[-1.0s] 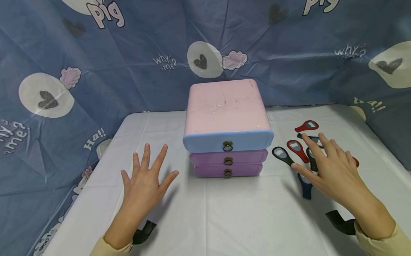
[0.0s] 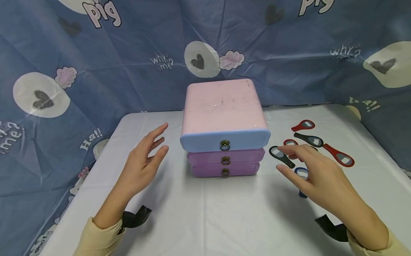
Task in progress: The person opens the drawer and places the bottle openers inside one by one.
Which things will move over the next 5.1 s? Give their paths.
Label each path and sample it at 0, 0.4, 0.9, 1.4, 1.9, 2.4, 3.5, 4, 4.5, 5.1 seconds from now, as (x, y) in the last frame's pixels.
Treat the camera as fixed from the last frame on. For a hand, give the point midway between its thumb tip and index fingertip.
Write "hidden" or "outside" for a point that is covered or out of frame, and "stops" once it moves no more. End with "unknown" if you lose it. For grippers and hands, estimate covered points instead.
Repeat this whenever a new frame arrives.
light blue plastic drawer: (225, 141) (225, 141) (225, 141) (225, 141) (225, 141) (225, 141) (225, 143) (227, 149) (227, 152) (228, 159)
left hand: (163, 136) (169, 126) (176, 123) stops
right hand: (274, 159) (251, 167) (230, 167) (223, 166) (222, 167) (221, 166) (223, 167) (227, 168) (226, 173) (225, 187)

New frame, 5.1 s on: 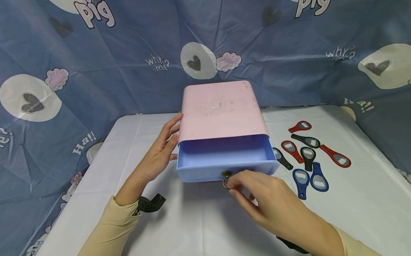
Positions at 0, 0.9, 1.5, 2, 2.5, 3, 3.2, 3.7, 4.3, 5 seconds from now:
light blue plastic drawer: (227, 162) (228, 174) stops
right hand: (225, 191) (230, 218) (227, 228) unknown

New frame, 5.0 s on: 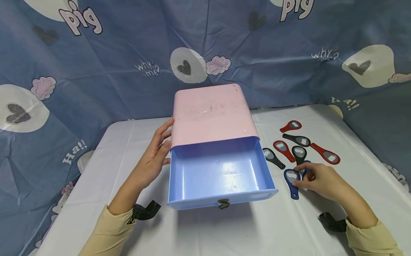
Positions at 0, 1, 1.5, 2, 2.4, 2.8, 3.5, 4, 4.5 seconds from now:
blue bottle opener: (292, 181) (292, 185) (292, 185) (291, 186) (291, 186) (298, 173) (282, 140) (246, 144) (219, 161)
right hand: (288, 178) (287, 182) (288, 183) (285, 183) (284, 181) (292, 167) (277, 131) (239, 137) (210, 157)

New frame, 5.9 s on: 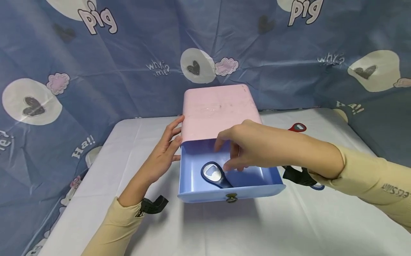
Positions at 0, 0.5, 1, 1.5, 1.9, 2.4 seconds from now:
right hand: (219, 164) (255, 148) (300, 139) (308, 146) (312, 145) (334, 147)

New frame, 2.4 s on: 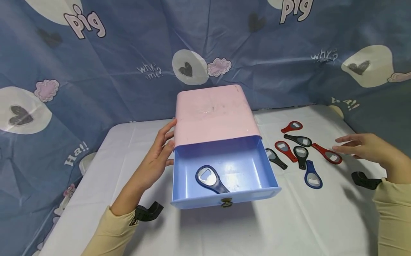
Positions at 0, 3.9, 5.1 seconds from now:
red bottle opener: (329, 154) (337, 154) (324, 142)
right hand: (330, 145) (340, 154) (325, 140)

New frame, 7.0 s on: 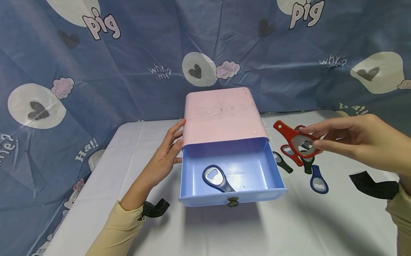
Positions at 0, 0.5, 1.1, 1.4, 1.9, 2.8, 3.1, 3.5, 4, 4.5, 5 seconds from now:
red bottle opener: (299, 142) (282, 146) (268, 151) (261, 154) (252, 160) (241, 162) (239, 163) (238, 168) stops
right hand: (308, 140) (288, 144) (273, 149) (265, 151) (252, 159) (239, 163) (239, 163) (239, 161) (249, 182) unknown

